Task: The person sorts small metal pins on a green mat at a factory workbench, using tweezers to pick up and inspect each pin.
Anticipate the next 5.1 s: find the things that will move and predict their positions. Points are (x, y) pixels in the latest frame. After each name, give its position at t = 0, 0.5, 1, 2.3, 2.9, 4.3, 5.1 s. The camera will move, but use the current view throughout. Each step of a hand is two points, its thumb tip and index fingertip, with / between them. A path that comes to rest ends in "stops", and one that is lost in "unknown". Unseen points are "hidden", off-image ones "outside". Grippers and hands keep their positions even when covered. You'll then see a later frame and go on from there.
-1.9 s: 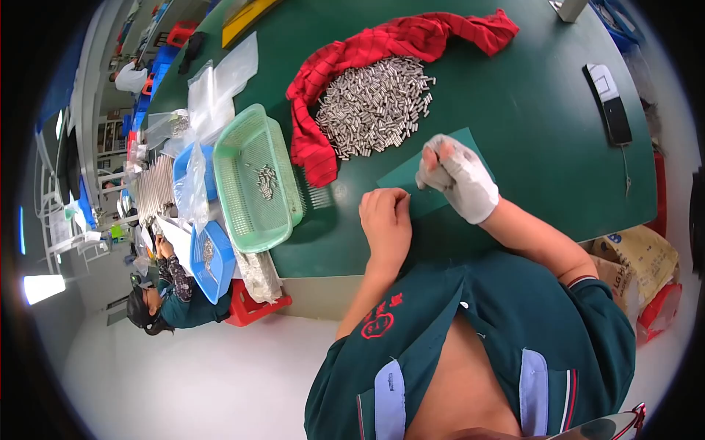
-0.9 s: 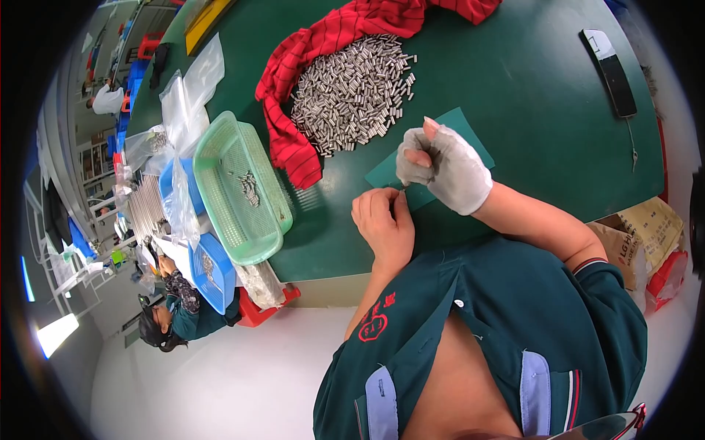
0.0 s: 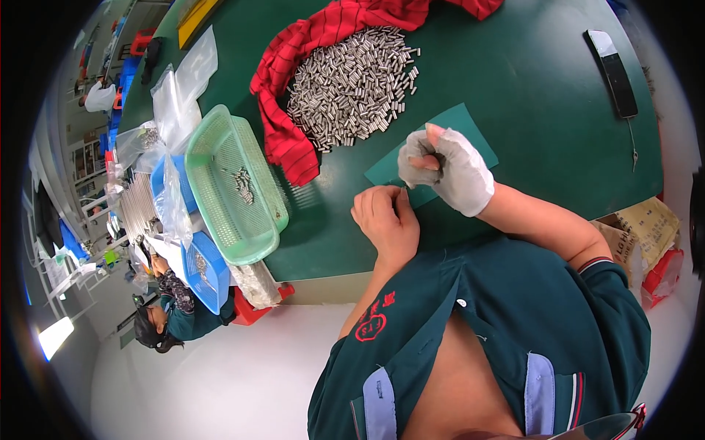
metal tweezers: (409, 186) (407, 190) (408, 193) (435, 154) (441, 161) (445, 187) (448, 184)
small metal pin: (399, 190) (395, 196) (391, 202) (405, 176) (408, 179) (416, 195) (420, 194)
left hand: (400, 193)/(398, 195) (400, 188)/(399, 190) (384, 204)/(378, 206) (402, 184)/(395, 183) (409, 189)/(401, 186) (417, 202)/(410, 196) (422, 203)/(413, 197)
right hand: (422, 130)/(436, 166) (422, 135)/(435, 172) (398, 206)/(395, 202) (412, 157)/(413, 159) (416, 163)/(417, 167) (412, 190)/(417, 192) (413, 186)/(416, 187)

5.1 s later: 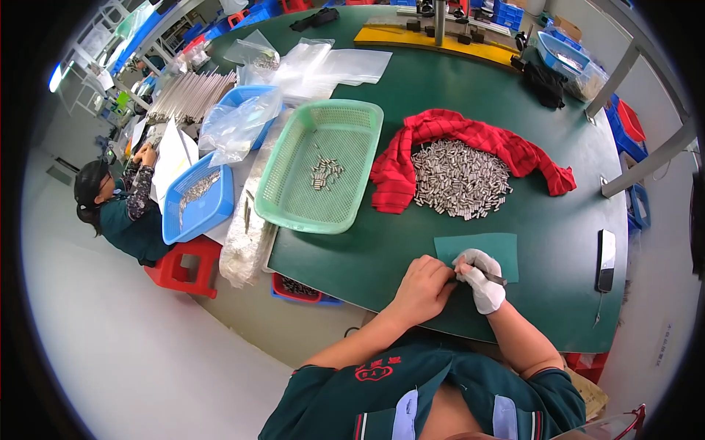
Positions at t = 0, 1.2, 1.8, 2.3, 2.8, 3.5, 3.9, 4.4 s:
metal tweezers: (485, 276) (497, 264) (487, 255) stops
left hand: (450, 285)/(450, 276) (451, 281)/(449, 278) (448, 279)/(446, 276) (442, 223)/(440, 219) (441, 215)/(442, 204) (421, 224)/(422, 216) (430, 225)/(434, 216) (430, 232)/(429, 227)
right hand: (461, 266)/(459, 269) (487, 244)/(475, 257) (509, 226)/(497, 242) (514, 238)/(498, 258) (505, 243)/(491, 259) stops

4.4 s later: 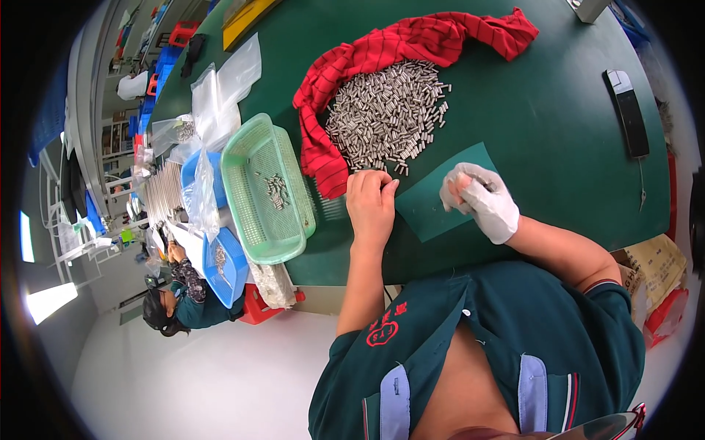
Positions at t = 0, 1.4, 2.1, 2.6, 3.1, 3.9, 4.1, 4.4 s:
metal tweezers: (447, 202) (439, 210) (435, 208) (434, 208) (433, 209) (429, 211) (429, 216) (427, 216)
small metal pin: (395, 180) (425, 211) (428, 213) (427, 213) (428, 214) (417, 215) (414, 216) (409, 216)
left hand: (394, 183)/(387, 180) (421, 215)/(420, 208) (422, 217)/(421, 215) (422, 216)/(420, 215) (422, 216)/(420, 215) (422, 217)/(422, 217) (423, 215)/(422, 213) (407, 219)/(404, 218)
right hand: (457, 177)/(452, 195) (482, 181)/(458, 199) (457, 150)/(460, 191) (457, 150)/(455, 195) (454, 153)/(455, 196) (449, 168)/(456, 205) (444, 175)/(451, 206) (435, 191)/(437, 209)

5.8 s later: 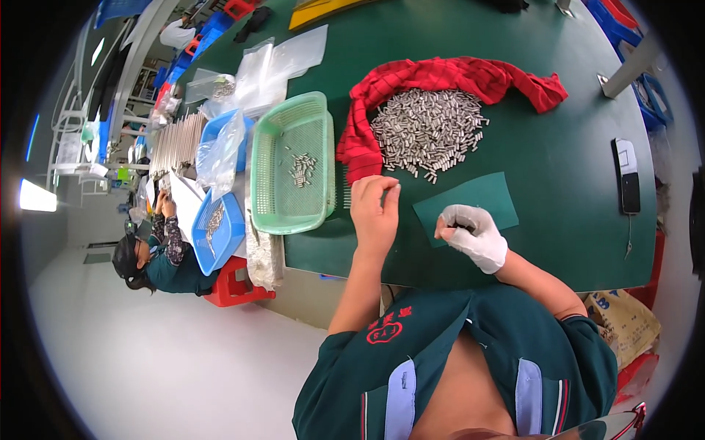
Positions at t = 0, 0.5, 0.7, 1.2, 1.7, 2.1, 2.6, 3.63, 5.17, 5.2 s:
small metal pin: hidden hidden (417, 182) (418, 198) (440, 226) (440, 229) (440, 228) hidden (299, 185) (301, 184)
left hand: (393, 185)/(390, 181) (414, 181)/(410, 179) (414, 185)/(410, 183) (416, 199)/(414, 195) (434, 228)/(433, 227) (433, 232)/(434, 230) (433, 232)/(434, 230) (436, 233)/(437, 230) (313, 193)/(310, 190) (311, 192)/(308, 189)
right hand: (442, 231)/(441, 233) (441, 236)/(442, 239) (442, 235)/(441, 237) (439, 242)/(439, 242) (508, 168)/(483, 203) (493, 171)/(485, 206) (492, 170)/(481, 206) (479, 190)/(475, 215) (440, 230)/(436, 233) (440, 231)/(436, 234)

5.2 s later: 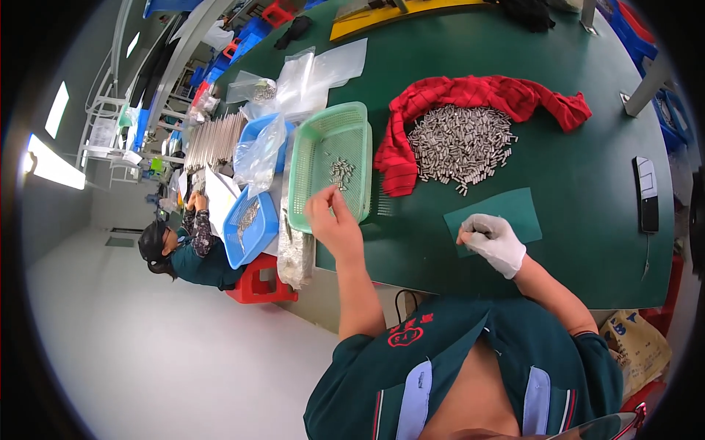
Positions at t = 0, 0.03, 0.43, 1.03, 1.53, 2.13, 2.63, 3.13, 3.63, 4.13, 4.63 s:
metal tweezers: (474, 231) (474, 231) (484, 245) (483, 247) (483, 248) (484, 220) (482, 222) (479, 223) (475, 224) (473, 228) (482, 238)
small metal pin: hidden hidden hidden (451, 193) (451, 210) (464, 237) (464, 239) (463, 238) (463, 237) (464, 237) (433, 227)
left hand: (348, 195)/(345, 192) (347, 194)/(344, 191) (444, 195)/(443, 191) (446, 194)/(445, 192) (449, 209)/(448, 207) (458, 238)/(458, 236) (457, 242)/(458, 239) (458, 242)/(459, 239) (459, 243)/(461, 240) (456, 238)/(456, 236) (432, 227)/(429, 224)
right hand: (466, 237)/(462, 241) (466, 238)/(463, 241) (468, 250)/(466, 250) (468, 251)/(465, 252) (467, 252)/(466, 253) (537, 183)/(505, 213) unknown

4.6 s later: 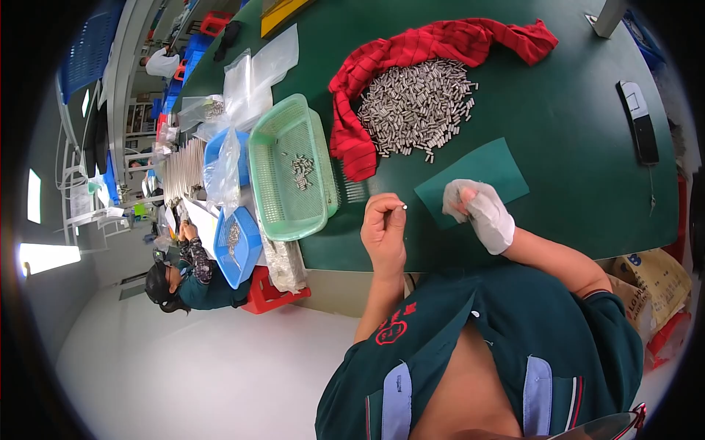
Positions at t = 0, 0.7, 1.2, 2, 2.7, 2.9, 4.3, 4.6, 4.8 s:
metal tweezers: (458, 211) (447, 217) (451, 217) (458, 208) (455, 224) (456, 224) (453, 228) (461, 198) (460, 193)
small metal pin: (404, 207) (422, 219) (430, 224) (405, 208) hidden hidden hidden hidden hidden
small metal pin: hidden hidden hidden hidden hidden (427, 158) (427, 183) (425, 192) hidden
left hand: (404, 207)/(400, 205) (420, 217)/(413, 216) (428, 221)/(421, 220) (393, 206)/(388, 206) (421, 168)/(416, 164) (424, 163)/(419, 160) (424, 184)/(423, 180) (421, 195)/(419, 190) (430, 207)/(430, 201)
right hand: (463, 187)/(468, 211) (433, 228)/(431, 225) (436, 228)/(434, 226) (447, 218)/(444, 223) (443, 235)/(441, 236) (442, 234)/(441, 235) (439, 239)/(437, 237) (454, 202)/(450, 210) (476, 167)/(469, 186)

